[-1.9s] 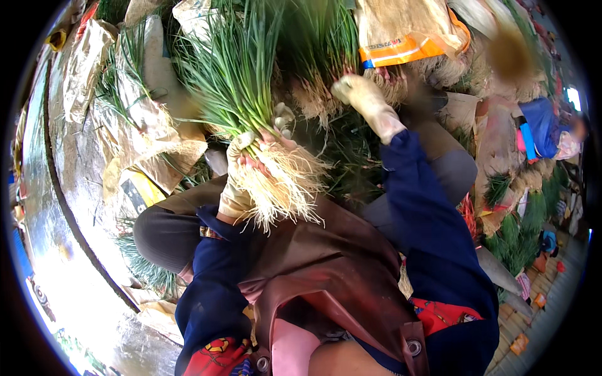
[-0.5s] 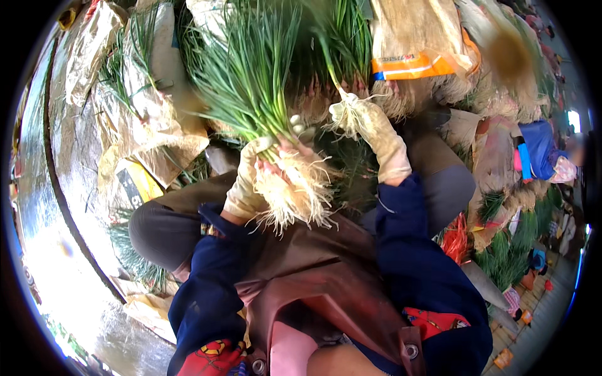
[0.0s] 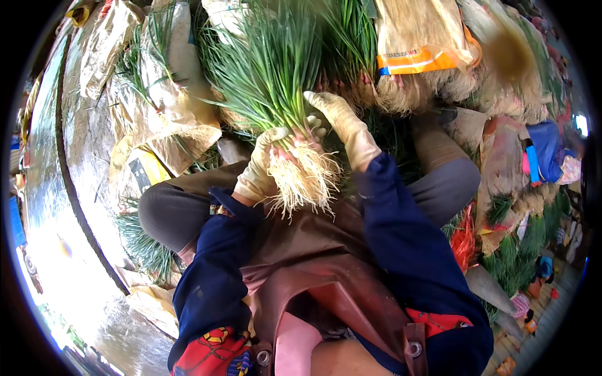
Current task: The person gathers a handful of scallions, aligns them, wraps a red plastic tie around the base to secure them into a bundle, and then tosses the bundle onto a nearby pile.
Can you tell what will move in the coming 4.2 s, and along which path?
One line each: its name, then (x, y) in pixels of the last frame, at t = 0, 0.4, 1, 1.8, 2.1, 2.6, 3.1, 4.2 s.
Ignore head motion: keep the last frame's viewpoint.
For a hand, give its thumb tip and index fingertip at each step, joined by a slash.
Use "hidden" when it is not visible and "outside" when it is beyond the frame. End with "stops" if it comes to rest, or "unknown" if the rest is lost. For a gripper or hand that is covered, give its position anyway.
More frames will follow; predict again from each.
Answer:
bunch of scallions: (287, 118) (273, 113) (267, 119) (289, 116) (288, 113) (277, 151) (231, 131) (112, 269)
left hand: (284, 127)/(314, 119) (267, 125)/(298, 111) (257, 132)/(292, 114) (287, 133)/(315, 119) (287, 128)/(309, 123) (293, 153)/(309, 146) (251, 166)/(259, 148) (116, 267)/(121, 259)
right hand: (311, 98)/(312, 102) (358, 92)/(366, 91) (322, 97)/(320, 98) (329, 92)/(332, 90) (328, 108)/(328, 88) (270, 196)/(274, 169) (247, 275)/(237, 241) (109, 270)/(116, 266)

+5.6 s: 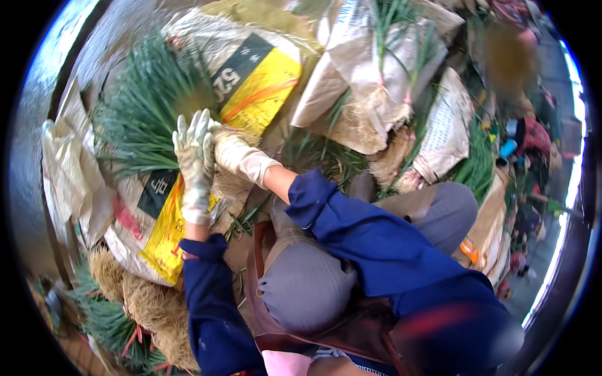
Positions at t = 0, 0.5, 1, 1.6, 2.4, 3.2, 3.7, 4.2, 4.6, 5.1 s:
bunch of scallions: (174, 118) (161, 130) (149, 152) (147, 158) (161, 148) (161, 146) (161, 146) (161, 146) (161, 146) (147, 142)
red plastic tie: (259, 97) (259, 97) (259, 97) (259, 97) (259, 97) (167, 198) (229, 111) (229, 108) (168, 147) (175, 168)
left hand: (211, 136)/(201, 116) (214, 138)/(208, 120) (192, 135)/(202, 127) (179, 147)/(188, 145) (171, 153)/(172, 152) (166, 218)/(172, 218) (160, 228)/(166, 228) (152, 222)/(158, 221) (160, 188)/(166, 187) (204, 179)/(169, 182)
right hand: (209, 139)/(207, 124) (360, 61)/(359, 60) (207, 140)/(201, 135) (170, 145)/(176, 143) (309, 162)/(317, 162) (240, 74)/(243, 86) (249, 82)/(256, 94) (240, 89)/(244, 99) (174, 153)/(171, 157) (169, 181)/(174, 187)

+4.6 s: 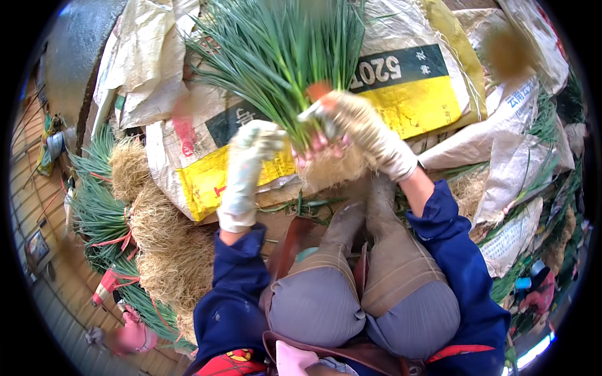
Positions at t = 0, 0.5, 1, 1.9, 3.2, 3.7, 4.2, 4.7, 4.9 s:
bunch of scallions: (301, 80) (289, 64) (321, 81) (327, 83) (315, 88) (329, 81) (339, 76) (328, 83) (331, 82)
red plastic tie: (318, 92) (305, 117) (263, 176) (289, 169) (226, 155) (256, 151) (274, 144) (257, 142) (258, 144)
left hand: (271, 126)/(277, 128) (319, 147)/(280, 122) (298, 137)/(270, 113) (310, 136)/(319, 130) (298, 113)/(297, 122) (284, 121)/(269, 112) (286, 115)/(283, 120) (271, 111)/(272, 115) (270, 109)/(275, 113)
right hand: (325, 107)/(314, 107) (286, 125)/(284, 133) (294, 131)/(299, 145) (303, 148)/(295, 136) (278, 98)/(279, 97) (276, 111)/(279, 113) (293, 103)/(286, 97) (285, 118)/(271, 108) (279, 108)/(271, 98)

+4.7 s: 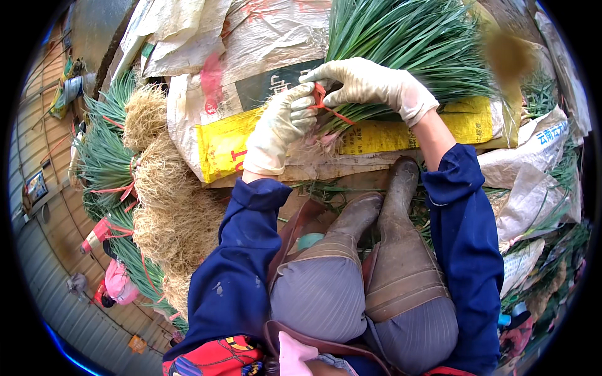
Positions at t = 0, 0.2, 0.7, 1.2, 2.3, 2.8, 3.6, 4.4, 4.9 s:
bunch of scallions: (372, 70) (375, 70) (372, 74) (361, 76) (381, 80) (358, 60) (373, 55) (369, 66) (370, 67)
red plastic tie: (321, 98) (323, 98) (324, 98) (329, 113) (329, 81) (311, 64) hidden (338, 100) (336, 96)
left hand: (308, 85)/(309, 90) (308, 83)/(312, 89) (318, 79)/(328, 71) (339, 118)/(342, 107) (301, 80)/(310, 73) (250, 75)/(292, 72) (348, 99)/(317, 63) (335, 98)/(320, 75) (332, 98)/(319, 85)
right hand: (322, 95)/(309, 83) (318, 84)/(312, 72) (356, 95)/(343, 104) (373, 70)/(366, 93) outside/(292, 21) (336, 33)/(329, 55) (294, 75)/(284, 72) (353, 127)/(349, 119) (370, 170)/(366, 177)

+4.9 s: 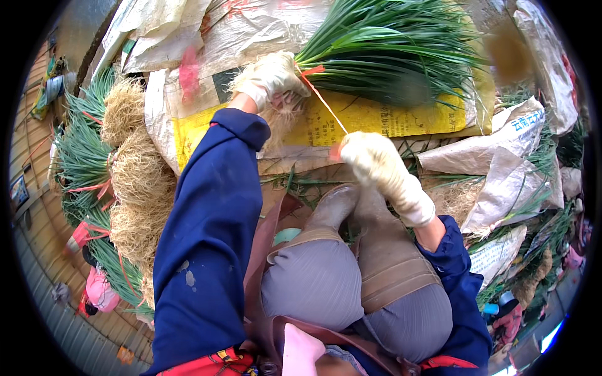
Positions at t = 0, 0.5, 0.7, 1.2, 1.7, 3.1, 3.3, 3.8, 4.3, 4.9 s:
bunch of scallions: (343, 61) (340, 57) (338, 52) (326, 55) (332, 56) (336, 78) (301, 151) (131, 355) (165, 362) (179, 362)
red plastic tie: (309, 83) (305, 80) (315, 74) (311, 66) (308, 68) (301, 99) (319, 124) (139, 186) (161, 305) (184, 292)
left hand: (305, 91)/(293, 79) (303, 87)/(291, 69) (301, 79)/(288, 53) (305, 77)/(301, 68) (294, 85)/(288, 67) (297, 131)/(303, 122) (286, 209)/(293, 199) (162, 362)/(147, 342) (166, 351)/(166, 340) (199, 347)/(199, 337)
right hand: (343, 154)/(339, 162) (319, 118)/(326, 108) (306, 88)/(308, 79) (329, 42)/(338, 63) (329, 64)/(322, 59) (432, 190)/(431, 181) (435, 238)/(437, 224) (302, 255)/(294, 243) (268, 274)/(262, 265) (266, 277)/(262, 268)

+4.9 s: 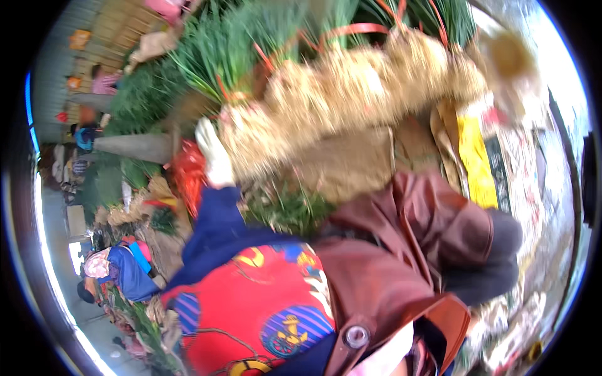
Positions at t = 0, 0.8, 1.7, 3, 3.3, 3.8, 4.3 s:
red plastic tie: hidden hidden hidden hidden hidden (230, 182) (230, 253)
left hand: (213, 130)/(229, 128) (314, 149)/(314, 145) (483, 191)/(488, 188) (497, 303)/(496, 300) outside outside (309, 351)/(301, 352)
right hand: (419, 209)/(415, 201) (436, 240)/(433, 236) (426, 312)/(424, 307) (219, 260)/(225, 258) (212, 188)/(219, 189) (224, 185)/(233, 186) (247, 266)/(246, 265)

